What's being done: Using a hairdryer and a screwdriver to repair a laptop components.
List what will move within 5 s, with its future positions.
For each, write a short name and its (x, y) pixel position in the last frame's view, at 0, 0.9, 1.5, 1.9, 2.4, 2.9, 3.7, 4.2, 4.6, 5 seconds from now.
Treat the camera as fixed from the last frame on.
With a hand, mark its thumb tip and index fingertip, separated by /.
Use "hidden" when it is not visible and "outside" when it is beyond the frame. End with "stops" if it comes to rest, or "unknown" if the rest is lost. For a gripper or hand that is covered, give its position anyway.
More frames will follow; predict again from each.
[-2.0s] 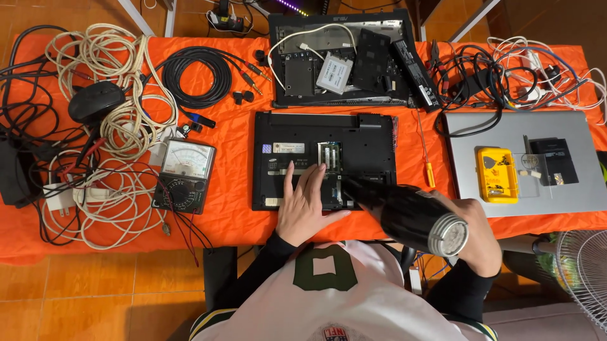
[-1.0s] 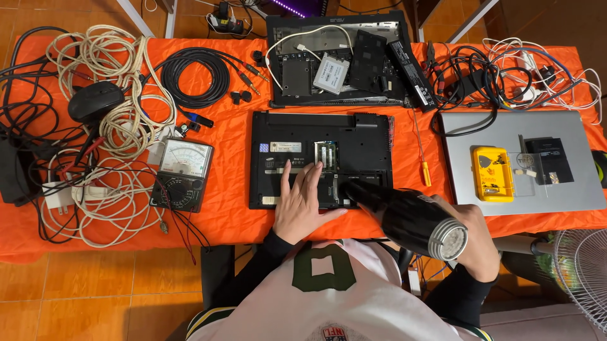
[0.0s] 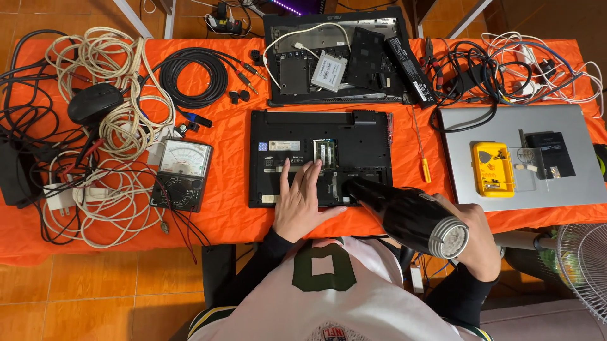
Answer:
black hair dryer: (415, 217) (423, 217) (438, 222) (457, 223) (462, 206) (393, 189) (244, 23) (181, 24) (181, 34) (222, 83)
left hand: (343, 208)/(316, 160) (345, 209)/(317, 160) (345, 208)/(318, 161) (346, 210)/(319, 161) (264, 161)/(230, 135) (200, 157)/(189, 140) (215, 149)/(201, 134) (228, 167)/(194, 127) (220, 173)/(201, 128) (219, 170)/(211, 129)
right hand: (431, 232)/(432, 196) (436, 235)/(438, 197) (435, 244)/(431, 214) (433, 236)/(426, 214) (443, 229)/(440, 207) (399, 215)/(400, 190) (246, 62)/(250, 69) (178, 45)/(188, 53) (179, 49)/(194, 59) (267, 66)/(256, 55)

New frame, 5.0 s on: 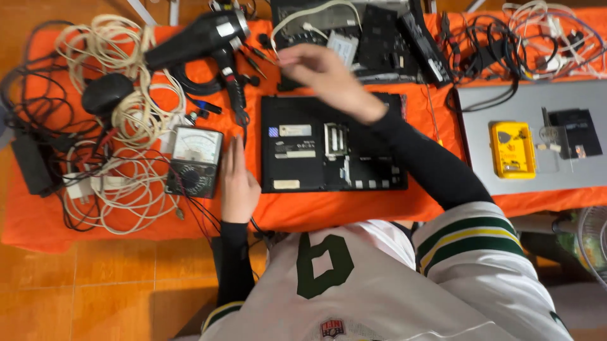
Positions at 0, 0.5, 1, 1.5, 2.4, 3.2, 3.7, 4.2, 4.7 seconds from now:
yellow and red screwdriver: (439, 141) (439, 141) (439, 141) (435, 136) (464, 139) (472, 145) (482, 142) (468, 140) (452, 142)
left hand: (246, 173)/(236, 134) (314, 166)/(302, 138) (312, 154)/(299, 136) (311, 150)/(298, 132) (371, 196)/(355, 163) (389, 219)/(390, 188) (376, 231)/(389, 190) (379, 228)/(392, 188) (378, 229)/(389, 184)
right hand: (292, 69)/(280, 58) (447, 123)/(437, 131) (433, 141)/(441, 130) (435, 150)/(443, 146) (461, 135)/(470, 133) (483, 144)/(492, 139) (500, 139)/(527, 134) (486, 136)/(507, 130) (460, 142)/(481, 134)

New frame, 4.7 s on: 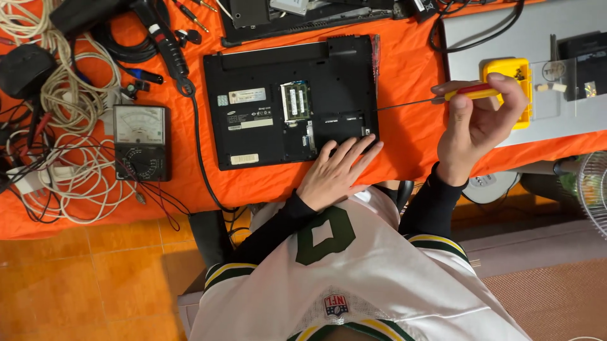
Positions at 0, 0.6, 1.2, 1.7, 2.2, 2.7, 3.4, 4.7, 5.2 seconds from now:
yellow and red screwdriver: (451, 96) (445, 102) (451, 92) (439, 94) (426, 91) (400, 86) (408, 87) (418, 97) (415, 97)
left hand: (365, 188)/(376, 143) (370, 189)/(376, 144) (371, 186)/(376, 139) (372, 184)/(377, 137) (371, 183)/(377, 137) (371, 184)/(377, 138) (369, 181)/(380, 138) (369, 171)/(387, 140) (368, 172)/(386, 138)
right hand: (459, 97)/(489, 85) (453, 102)/(474, 95) (458, 93)/(483, 81) (439, 94)/(464, 81) (423, 93)/(444, 78) (384, 94)/(396, 76) (399, 87)/(413, 69) (415, 96)/(429, 85) (411, 99)/(430, 85)

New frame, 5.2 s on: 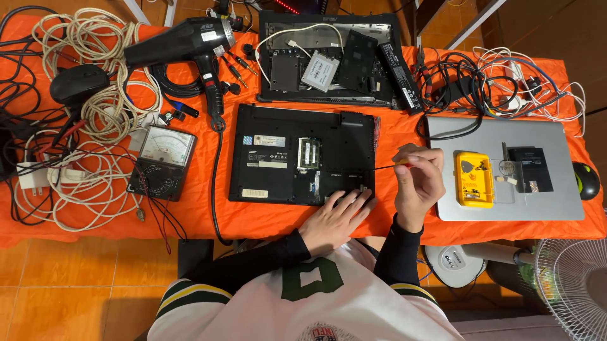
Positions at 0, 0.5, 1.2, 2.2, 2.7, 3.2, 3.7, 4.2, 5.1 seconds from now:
right hand: (395, 165)/(410, 156) (390, 165)/(408, 155) (391, 161)/(410, 152) (402, 158)/(417, 146) (399, 159)/(417, 151) (399, 158)/(419, 151) (395, 159)/(416, 152) stops

